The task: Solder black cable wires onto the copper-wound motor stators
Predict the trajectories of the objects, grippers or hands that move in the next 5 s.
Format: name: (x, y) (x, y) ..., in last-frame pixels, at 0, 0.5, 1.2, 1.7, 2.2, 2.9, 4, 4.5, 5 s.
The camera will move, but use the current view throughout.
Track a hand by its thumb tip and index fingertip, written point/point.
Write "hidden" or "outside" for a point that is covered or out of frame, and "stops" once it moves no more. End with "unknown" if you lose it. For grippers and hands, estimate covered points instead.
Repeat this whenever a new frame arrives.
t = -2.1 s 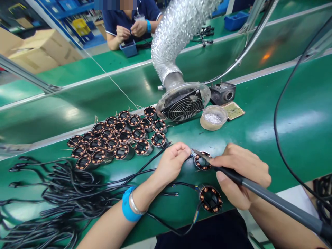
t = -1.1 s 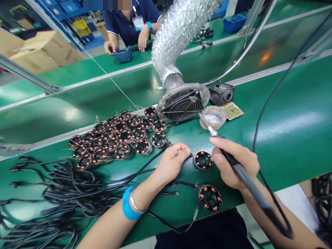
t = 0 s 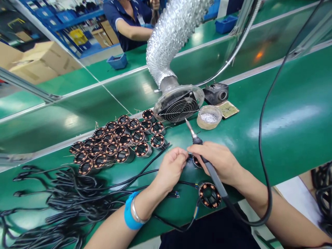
soldering iron: (210, 168) (257, 172) (252, 181) (256, 183) (226, 170) (218, 181) (237, 177) (261, 180) (259, 197)
left hand: (190, 152)/(185, 159) (191, 151)/(186, 160) (193, 151)/(187, 160) (192, 151)/(187, 160) (190, 152)/(187, 165) stops
right hand: (196, 156)/(188, 152) (227, 163)/(219, 152) (225, 170)/(215, 165) (230, 171)/(223, 160) (205, 157)/(199, 154) (202, 164)/(193, 162) (216, 163)/(209, 153) (231, 170)/(224, 164) (229, 181)/(219, 174)

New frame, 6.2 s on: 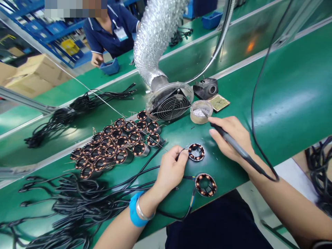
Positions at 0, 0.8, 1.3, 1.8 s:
soldering iron: (231, 141) (210, 159) (208, 156) (201, 151)
left hand: (187, 150)/(184, 161) (190, 154)/(188, 157) (183, 151)/(184, 154) (182, 152)/(182, 156)
right hand: (214, 134)/(210, 124) (194, 153)/(190, 149) (191, 152)/(186, 146) (189, 152)/(179, 143)

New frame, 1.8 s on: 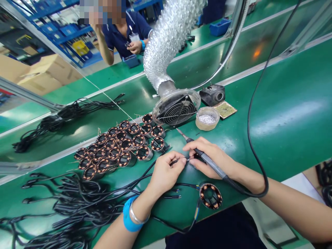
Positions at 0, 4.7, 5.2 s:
copper-wound motor stator: (197, 158) (222, 168) (201, 165)
bundled black cable: (82, 190) (82, 212) (98, 220)
left hand: (187, 159)/(186, 163) (64, 230)/(71, 220) (75, 231)/(87, 217)

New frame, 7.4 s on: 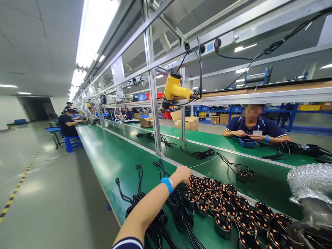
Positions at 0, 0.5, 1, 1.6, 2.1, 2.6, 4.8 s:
copper-wound motor stator: hidden (206, 191) outside outside outside outside outside
bundled black cable: (148, 218) (148, 218) (148, 218) (148, 218) (148, 218) (153, 213) (140, 213)
left hand: (190, 181)/(188, 177) (207, 193)/(201, 185) outside outside outside outside outside

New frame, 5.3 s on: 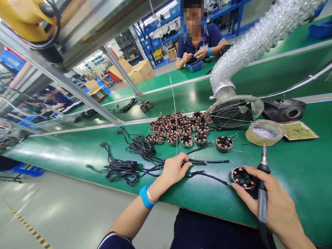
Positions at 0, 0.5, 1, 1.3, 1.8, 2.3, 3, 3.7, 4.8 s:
soldering iron: (262, 197) (264, 195) (284, 201) (268, 195) (258, 191) (261, 190) (255, 191) (271, 187) (321, 209)
copper-wound motor stator: (243, 179) (244, 178) (262, 185) (252, 181) (245, 180) (243, 180) (238, 180) (247, 177) (248, 177)
bundled black cable: (123, 170) (123, 170) (127, 168) (132, 166) (133, 164) (130, 165) (127, 165) (136, 165) (139, 166)
left hand: (190, 164)/(189, 163) (208, 169)/(206, 170) (231, 170)/(229, 177) (231, 167)/(226, 180) (229, 170)/(227, 175) (227, 165)/(220, 171) (231, 173)/(224, 177) (236, 164)/(224, 166) (232, 160)/(225, 164)
right hand: (236, 183)/(246, 168) (240, 182)/(248, 169) (247, 177)/(254, 170) (240, 175)/(242, 166) (234, 171)/(238, 162) (233, 171)/(243, 159) (237, 170)/(228, 165) (246, 168)/(243, 162) (277, 183)/(267, 176)

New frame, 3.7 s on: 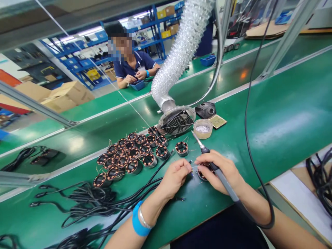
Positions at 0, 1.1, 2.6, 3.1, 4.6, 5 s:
soldering iron: (219, 173) (243, 172) (228, 179) (216, 180) (248, 184) (246, 189)
bundled black cable: (80, 241) (90, 234) stops
right hand: (201, 166)/(197, 162) (221, 167)/(215, 164) (209, 165)/(203, 156) (202, 169)/(194, 166) (224, 178)/(217, 174) (223, 181)/(213, 177)

